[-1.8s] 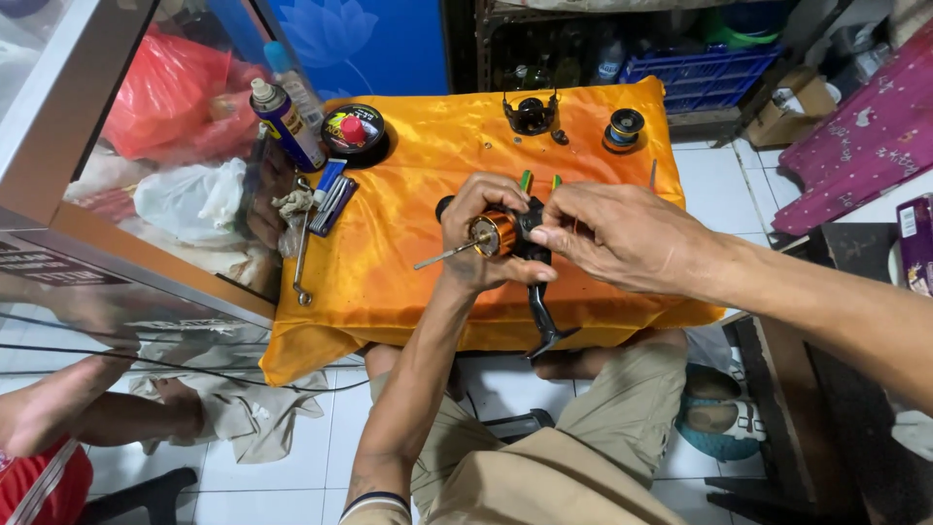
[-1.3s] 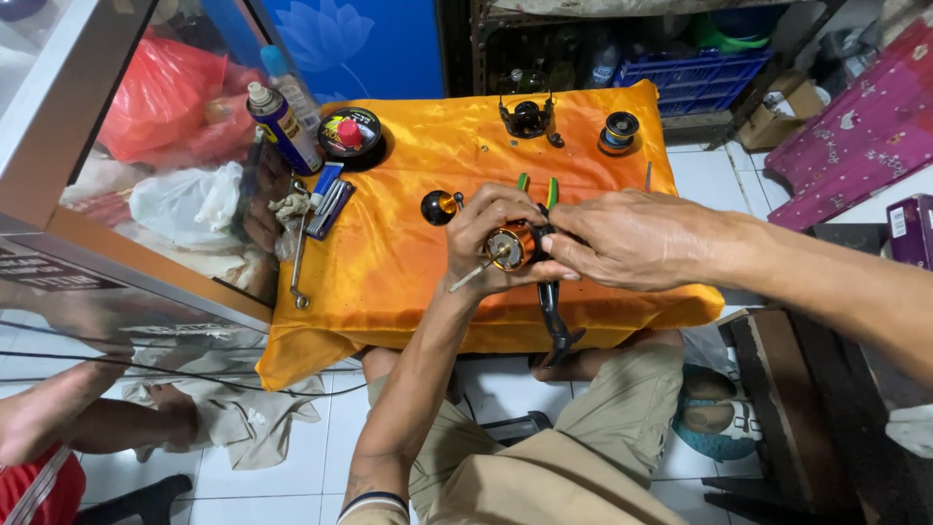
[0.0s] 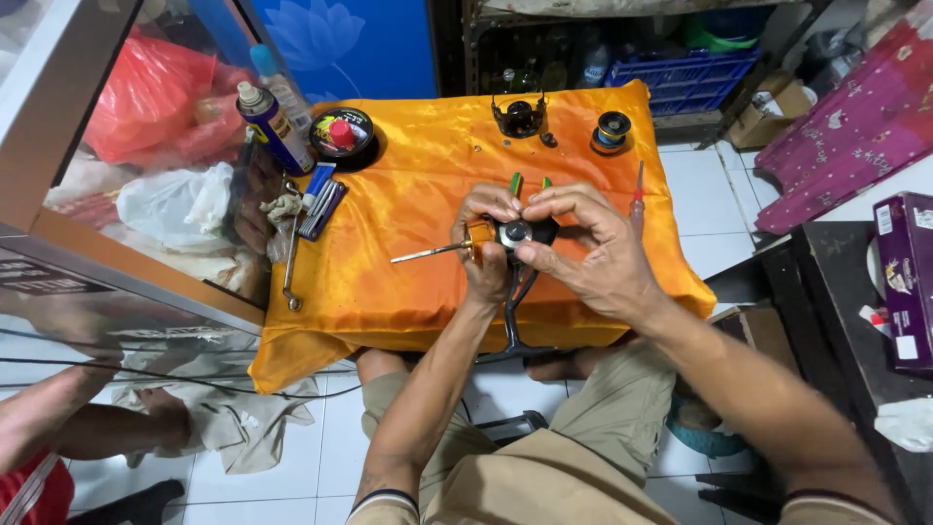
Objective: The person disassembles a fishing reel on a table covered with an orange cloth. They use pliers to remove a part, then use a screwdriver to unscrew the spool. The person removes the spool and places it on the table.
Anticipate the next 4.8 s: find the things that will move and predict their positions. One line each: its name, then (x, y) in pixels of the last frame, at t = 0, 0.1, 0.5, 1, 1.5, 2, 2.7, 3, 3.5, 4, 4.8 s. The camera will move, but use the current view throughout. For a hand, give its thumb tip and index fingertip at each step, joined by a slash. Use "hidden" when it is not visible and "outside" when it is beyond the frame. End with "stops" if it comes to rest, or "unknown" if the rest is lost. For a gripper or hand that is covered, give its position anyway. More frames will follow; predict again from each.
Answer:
black and orange fishing reel body: (513, 236) (515, 240) (509, 257) (519, 254) (524, 261) (534, 252) (478, 212) (432, 216) (416, 223) (450, 212) (485, 213)
green and yellow handled pliers: (529, 200) (529, 200) (529, 200) (529, 200) (529, 200) (529, 200) (529, 200) (530, 234) (534, 209) (617, 171) (577, 216)
left hand: (491, 250)/(507, 220) (500, 267)/(506, 221) (523, 290)/(503, 237) (542, 293)/(517, 231) (542, 285)/(520, 242) (543, 262)/(527, 239) (436, 190)/(462, 190) (402, 192)/(429, 200) (389, 198)/(411, 200) (425, 177)/(451, 191) (467, 171)/(485, 188)
right hand: (520, 250)/(527, 214) (511, 257)/(522, 216) (512, 261)/(521, 231) (527, 255)/(538, 229) (525, 266)/(539, 238) (536, 258)/(543, 234) (555, 224)/(559, 193) (552, 245)/(534, 216) (547, 223)/(558, 212) (607, 209)/(613, 210) (578, 257)/(581, 250)

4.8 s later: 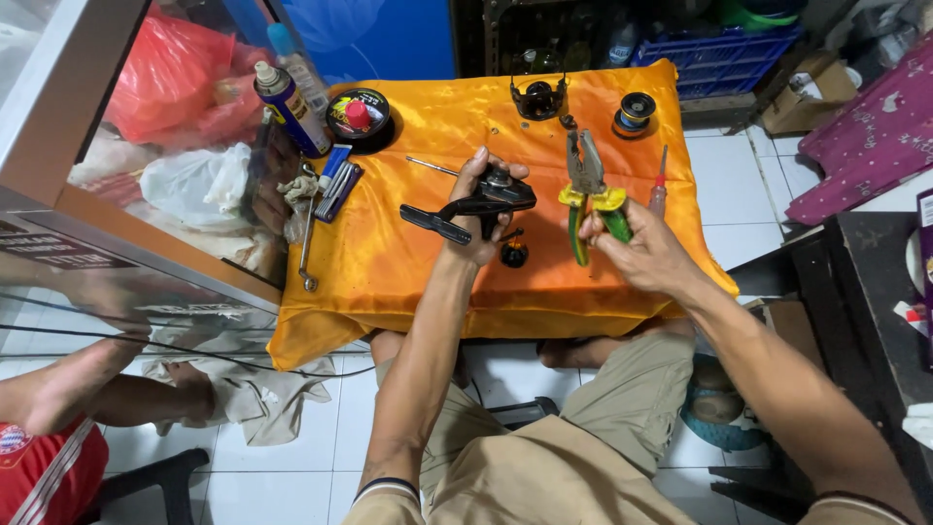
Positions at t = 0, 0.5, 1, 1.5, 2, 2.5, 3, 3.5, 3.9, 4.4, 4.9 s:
black and orange fishing reel body: (499, 194) (493, 200) (493, 208) (535, 263) (521, 238) (508, 212) (503, 218) (514, 225) (537, 289) (535, 355) (515, 258)
green and yellow handled pliers: (592, 197) (566, 199) (556, 202) (597, 166) (643, 142) (641, 164) (580, 227) (583, 227) (604, 230) (602, 249) (633, 239)
left hand: (481, 151)/(499, 168) (478, 157)/(492, 174) (478, 167)/(489, 184) (577, 236)/(581, 212) (530, 192)/(555, 188) (490, 167)/(516, 180) (487, 198)/(507, 190) (506, 218)/(517, 202) (555, 262)/(566, 216) (565, 344)/(574, 329) (511, 218)/(530, 228)
right hand: (593, 241)/(596, 234) (558, 234)/(559, 222) (548, 259)/(561, 244) (594, 231)/(603, 216) (611, 200)/(621, 188) (619, 226)/(620, 180) (600, 246)/(583, 228) (605, 246)/(588, 229) (602, 278)/(606, 267) (604, 308)/(588, 291) (613, 297)/(596, 249)

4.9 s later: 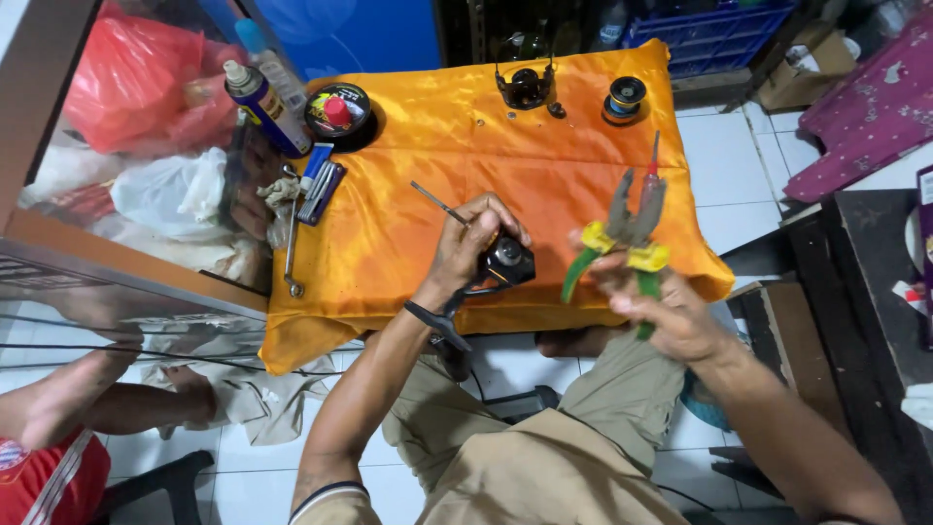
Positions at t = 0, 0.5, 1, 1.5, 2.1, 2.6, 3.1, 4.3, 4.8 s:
black and orange fishing reel body: (504, 260) (513, 244) (513, 248) (520, 256) (512, 257) (513, 265) (510, 268) (517, 247) (526, 224)
green and yellow handled pliers: (622, 246) (591, 252) (592, 251) (596, 257) (593, 263) (596, 270) (591, 272) (591, 247) (596, 226)
left hand: (499, 219)/(519, 227) (500, 217)/(520, 220) (503, 285)/(519, 229) (543, 285)/(522, 230) (531, 270)/(518, 242) (533, 289)/(520, 248) (470, 280)/(516, 246) (469, 243)/(513, 221) (492, 202)/(522, 196)
right hand: (606, 299)/(587, 248) (603, 290)/(597, 253) (608, 267)/(600, 248) (636, 287)/(606, 248) (632, 302)/(598, 257) (631, 310)/(631, 260) (626, 307)/(630, 262) (640, 281)/(608, 243) (636, 270)/(606, 225)

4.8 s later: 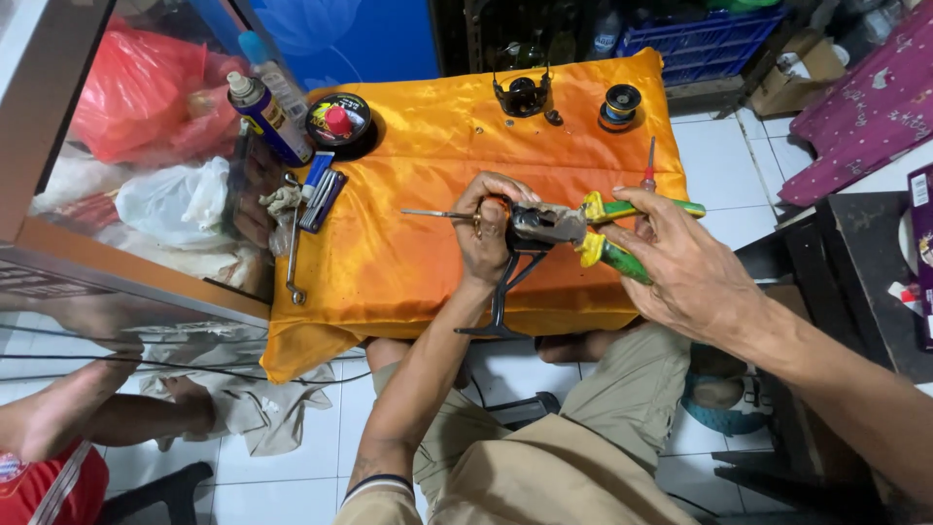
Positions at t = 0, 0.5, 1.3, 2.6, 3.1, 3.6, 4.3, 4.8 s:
black and orange fishing reel body: (525, 227) (526, 200) (486, 184) (522, 212) (528, 215) (523, 213) (488, 185) (515, 193)
green and yellow handled pliers: (593, 229) (583, 215) (588, 222) (584, 234) (590, 238) (596, 230) (555, 200) (576, 200)
left hand: (492, 205)/(520, 200) (534, 190)/(530, 179) (465, 156)/(492, 158) (512, 240)/(507, 189) (508, 239)/(514, 193) (491, 234)/(511, 185) (440, 144)/(490, 149) (497, 155)/(520, 155)
right hand: (633, 271)/(603, 227) (589, 254)/(588, 238) (584, 273)/(582, 263) (602, 255)/(593, 235) (615, 264)/(609, 242) (611, 259)/(605, 242) (553, 234)/(558, 206) (533, 198)/(534, 171)

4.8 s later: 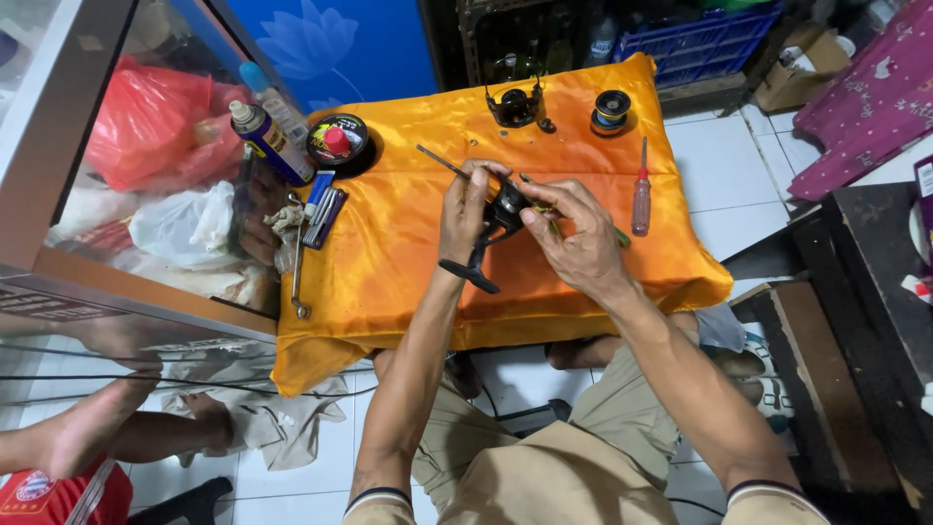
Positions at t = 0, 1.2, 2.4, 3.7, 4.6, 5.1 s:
black and orange fishing reel body: (504, 204) (526, 187) (582, 173) (585, 233) (601, 275) (613, 265)
left hand: (485, 169)/(508, 167) (549, 180)/(524, 161) (525, 210)/(524, 214) (526, 239)/(514, 254) (543, 299)/(500, 281) (548, 279)/(524, 258)
right hand: (522, 209)/(521, 182) (561, 233)/(522, 264) (638, 265)/(612, 279) (566, 248)/(574, 199) (572, 302)/(576, 289) (586, 280)/(591, 270)

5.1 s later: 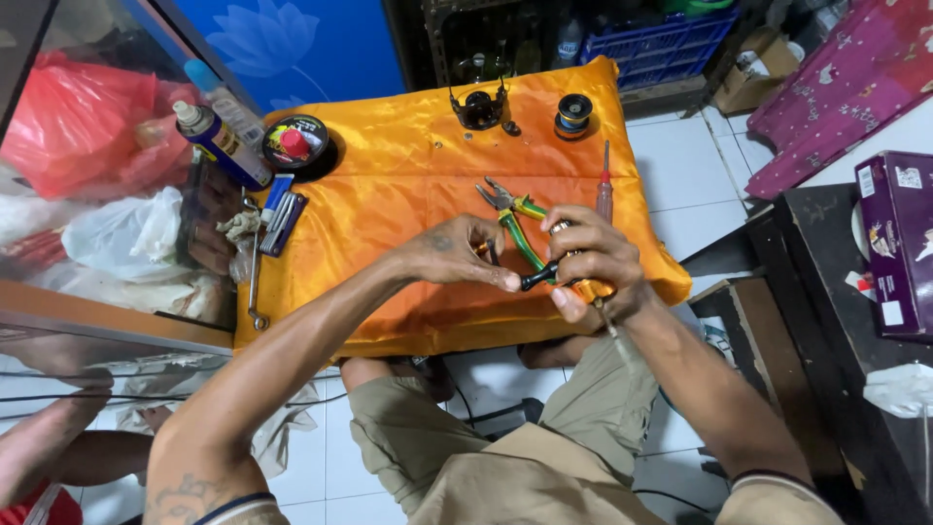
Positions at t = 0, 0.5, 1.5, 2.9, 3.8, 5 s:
black and orange fishing reel body: (579, 273) (532, 240) (571, 195) (576, 248) (581, 247) (573, 268)
left hand: (516, 287)/(491, 264) (504, 147)/(526, 173) (584, 235)/(564, 233) (484, 225)/(481, 228) (488, 203)/(475, 224) (479, 183)/(483, 209)
right hand: (550, 291)/(556, 279) (496, 265)/(508, 254) (582, 158)/(576, 169) (567, 245)/(563, 246) (560, 221)/(560, 232) (550, 253)/(554, 258)

